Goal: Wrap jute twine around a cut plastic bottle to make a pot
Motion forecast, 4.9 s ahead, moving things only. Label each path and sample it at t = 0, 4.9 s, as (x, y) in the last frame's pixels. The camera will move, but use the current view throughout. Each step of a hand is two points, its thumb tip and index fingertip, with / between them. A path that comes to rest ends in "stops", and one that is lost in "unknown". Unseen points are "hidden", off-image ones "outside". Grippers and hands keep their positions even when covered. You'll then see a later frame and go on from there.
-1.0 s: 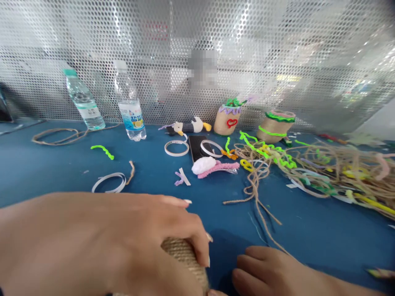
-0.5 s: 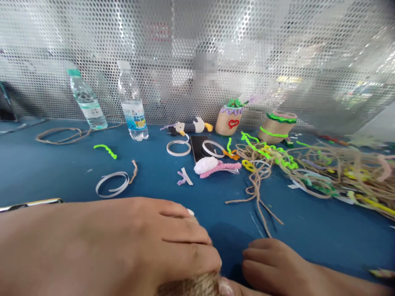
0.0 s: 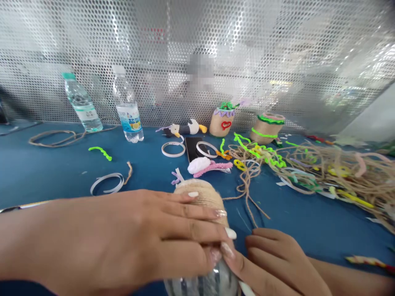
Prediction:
twine-wrapped cut plastic bottle: (201, 243) (180, 235)
right hand: (252, 294)/(219, 261) (235, 276)/(201, 249)

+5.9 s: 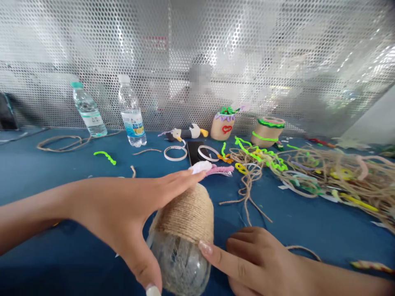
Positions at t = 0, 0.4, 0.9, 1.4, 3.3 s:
twine-wrapped cut plastic bottle: (183, 238) (189, 247) (208, 250) (205, 249) (193, 244)
left hand: outside/(205, 174) outside/(215, 190) outside/(213, 196) (204, 275)/(232, 226) (205, 270)/(183, 276)
right hand: (228, 261)/(199, 246) outside/(205, 262) outside/(210, 255) outside/(218, 259) (231, 284)/(215, 267)

